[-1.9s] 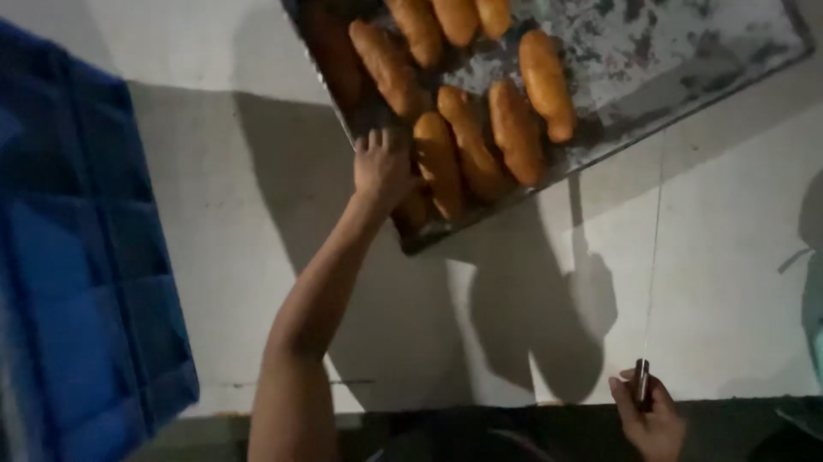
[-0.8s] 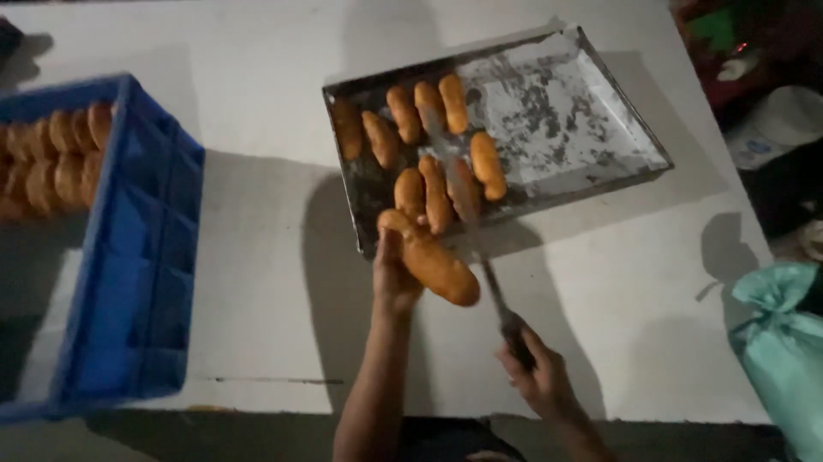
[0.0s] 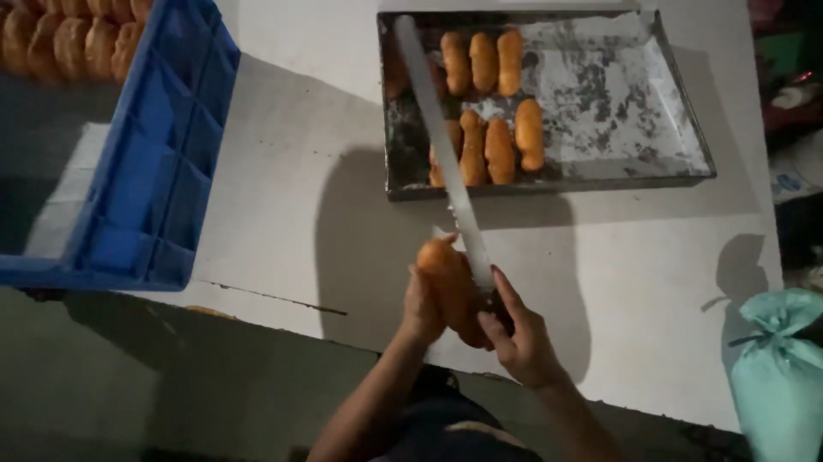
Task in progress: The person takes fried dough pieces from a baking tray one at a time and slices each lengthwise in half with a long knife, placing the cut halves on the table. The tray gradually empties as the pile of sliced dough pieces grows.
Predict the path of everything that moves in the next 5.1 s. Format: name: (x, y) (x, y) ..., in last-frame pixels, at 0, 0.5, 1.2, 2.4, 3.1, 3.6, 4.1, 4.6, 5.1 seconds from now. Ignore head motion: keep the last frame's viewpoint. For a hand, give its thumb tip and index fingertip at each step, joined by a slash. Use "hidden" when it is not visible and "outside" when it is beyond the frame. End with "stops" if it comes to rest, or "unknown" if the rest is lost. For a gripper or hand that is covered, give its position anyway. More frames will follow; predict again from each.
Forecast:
long serrated knife: (450, 173) (390, 166) (376, 193) (416, 228) (412, 262) (406, 207) (421, 291) (507, 362) (541, 313)
oblong fried dough piece: (453, 290) (442, 282) (424, 271) (391, 199) (348, 198) (400, 215) (358, 220) (324, 232) (316, 222)
left hand: (418, 267)/(453, 239) (395, 248)/(443, 227) (378, 236)/(419, 213) (360, 204)/(409, 186) (309, 192)/(347, 169) (372, 215)/(423, 200) (326, 219)/(361, 199) (321, 209)/(321, 204) (445, 162)/(440, 146)
right hand: (488, 316)/(498, 269) (470, 306)/(469, 253) (461, 314)/(456, 262) (484, 339)/(482, 291) (492, 366)/(487, 326) (476, 325)/(476, 279) (489, 380)/(483, 341) (574, 429)/(559, 418) (565, 403)/(567, 376)

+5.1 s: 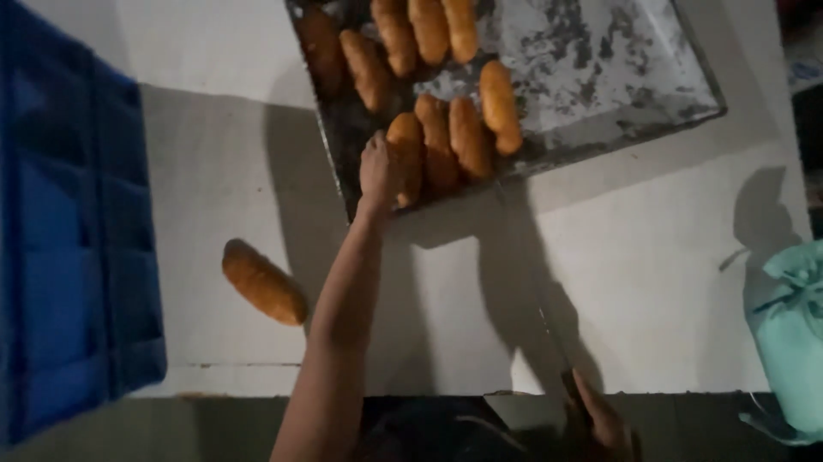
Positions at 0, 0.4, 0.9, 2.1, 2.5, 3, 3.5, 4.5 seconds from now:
long serrated knife: (540, 302) (545, 229) (378, 116) (418, 237) (439, 233) (384, 227) (430, 280) (499, 278)
oblong fried dough piece: (405, 157) (400, 140) (403, 250) (350, 249) (397, 254) (358, 285) (341, 260) (258, 217)
left hand: (398, 153)/(387, 133) (399, 148)/(390, 126) (343, 208)/(407, 172) (287, 181)/(352, 142) (319, 190)/(387, 157) (297, 216)/(346, 175) (285, 203)/(330, 172) (263, 202)/(238, 192)
right hand: (578, 401)/(577, 370) (569, 360)/(580, 327) (463, 278)/(471, 214) (502, 358)/(503, 317) (520, 359)/(523, 320) (475, 345)/(471, 303) (506, 383)/(507, 347) (539, 393)/(545, 360)

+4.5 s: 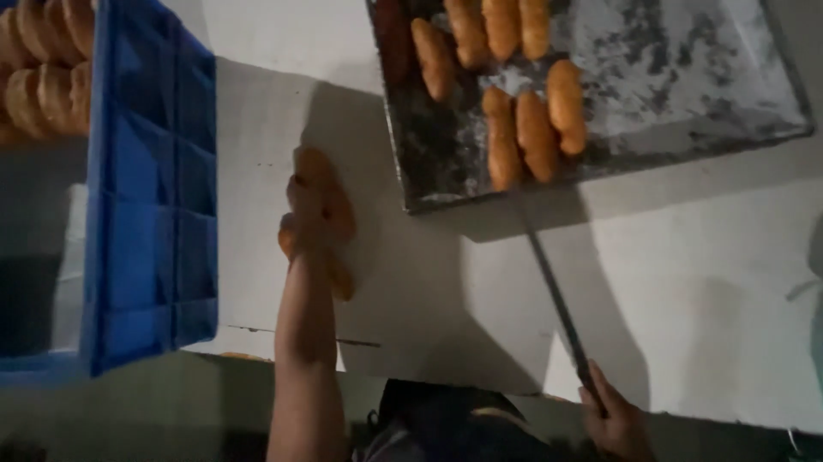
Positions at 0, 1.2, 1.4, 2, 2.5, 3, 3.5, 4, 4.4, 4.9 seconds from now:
long serrated knife: (547, 276) (533, 254) (468, 197) (335, 142) (345, 173) (386, 224) (432, 268) (470, 327) (546, 314) (614, 289)
oblong fried dough piece: (325, 193) (317, 203) (325, 185) (378, 219) (380, 219) (370, 218) (369, 210) (331, 189) (331, 172) (331, 172)
oblong fried dough piece: (502, 139) (502, 139) (502, 139) (502, 139) (502, 139) (502, 139) (502, 139) (502, 139) (502, 139) (494, 116)
left hand: (323, 180)/(300, 169) (318, 197)/(295, 184) (330, 192)/(312, 165) (373, 243)/(351, 182) (339, 227)/(351, 183) (323, 217)/(347, 176) (323, 211)/(356, 177) (309, 175)/(329, 155) (364, 131)/(346, 102) (503, 135)/(492, 124)
right hand: (581, 396)/(590, 364) (565, 358)/(577, 326) (517, 326)/(525, 291) (442, 301)/(437, 251) (454, 308)/(447, 264) (471, 341)/(466, 298) (496, 364)/(492, 320) (537, 410)/(531, 373) (581, 442)/(583, 405) outside/(618, 434)

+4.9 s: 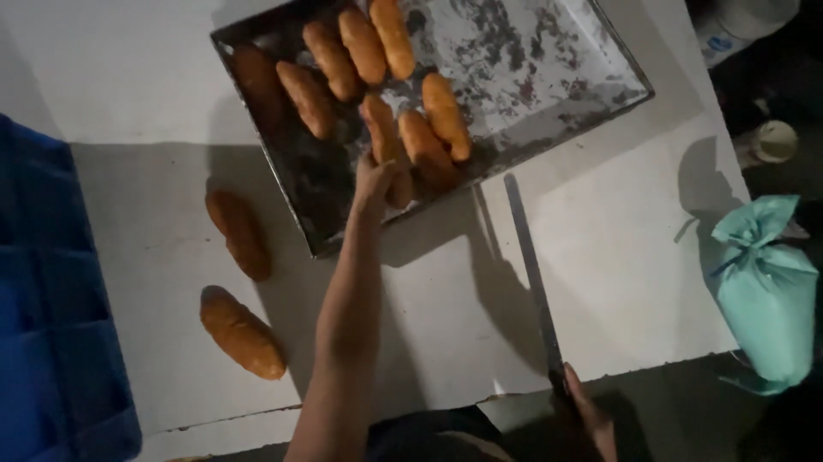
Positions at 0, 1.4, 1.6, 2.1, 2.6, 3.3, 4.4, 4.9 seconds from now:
long serrated knife: (536, 285) (326, 223) (345, 242) (400, 296) (355, 233) (363, 264) hidden hidden
oblong fried dough piece: (386, 148) (335, 262) (316, 258) (295, 245) (357, 257) (341, 271) (281, 282) (268, 278)
left hand: (402, 161)/(389, 150) (312, 253)/(309, 204) (297, 249)/(296, 198) (277, 243)/(284, 200) (333, 255)/(333, 210) (311, 266)/(328, 222) (266, 256)/(270, 257) (359, 200)/(359, 199)
right hand: (566, 461)/(571, 422) (432, 359)/(427, 312) (443, 371)/(438, 325) (483, 413)/(480, 371) (449, 363)/(449, 321) (451, 385)/(446, 343) unknown

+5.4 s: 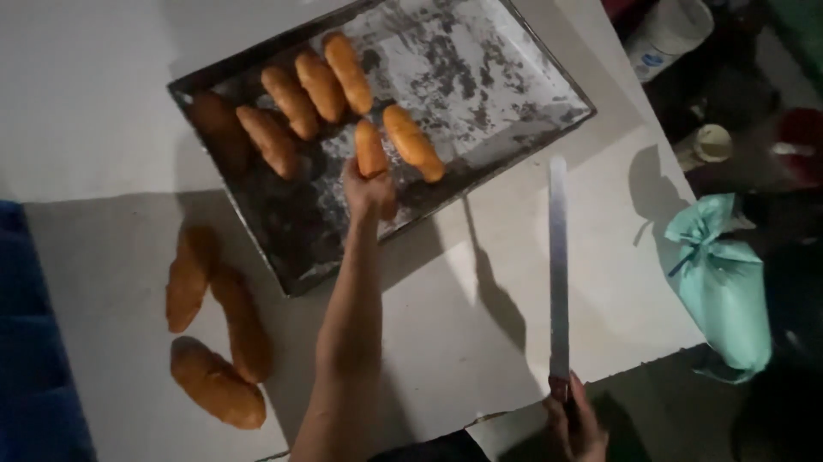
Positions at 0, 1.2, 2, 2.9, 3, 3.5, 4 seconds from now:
long serrated knife: (559, 282) (276, 200) (319, 205) (357, 284) (376, 297) (384, 277) (330, 282)
oblong fried dough piece: (374, 164) (359, 294) (375, 303) (350, 296) (344, 292) (340, 271) (289, 262)
left hand: (390, 173)/(369, 155) (307, 275)/(345, 243) (319, 259)/(370, 228) (289, 251)/(326, 223) (280, 249)/(317, 224) (283, 243)/(348, 204) (224, 242)/(269, 206)
right hand: (559, 445)/(566, 415) (410, 355)/(399, 307) (419, 352)/(413, 303) (452, 396)/(444, 354) (466, 405)/(461, 362) (465, 405)/(465, 363) (435, 396)/(430, 358)

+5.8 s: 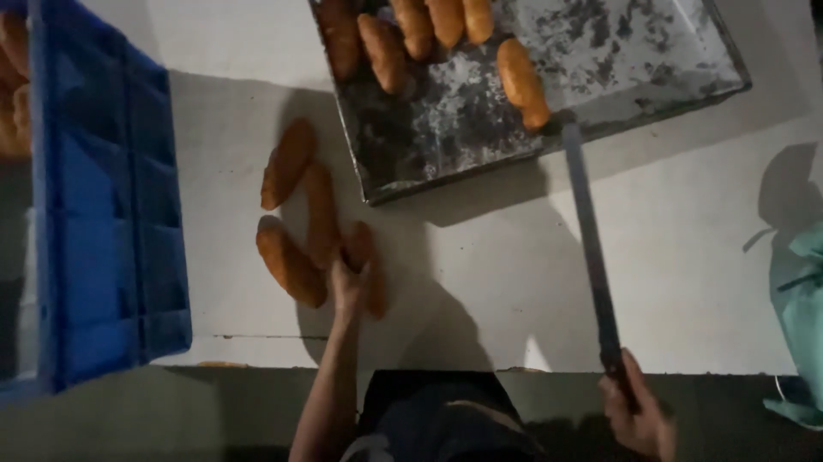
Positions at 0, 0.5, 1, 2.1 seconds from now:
long serrated knife: (594, 254) (655, 286) hidden (509, 215)
oblong fried dough piece: (368, 268) (368, 243) stops
oblong fried dough piece: (523, 83) (536, 85) (537, 80) (451, 150)
left hand: (368, 257)/(347, 240) (531, 101)/(500, 81) (545, 94)/(530, 60) (397, 109)/(453, 81)
right hand: (611, 416)/(620, 381) (640, 413)/(661, 391) unknown

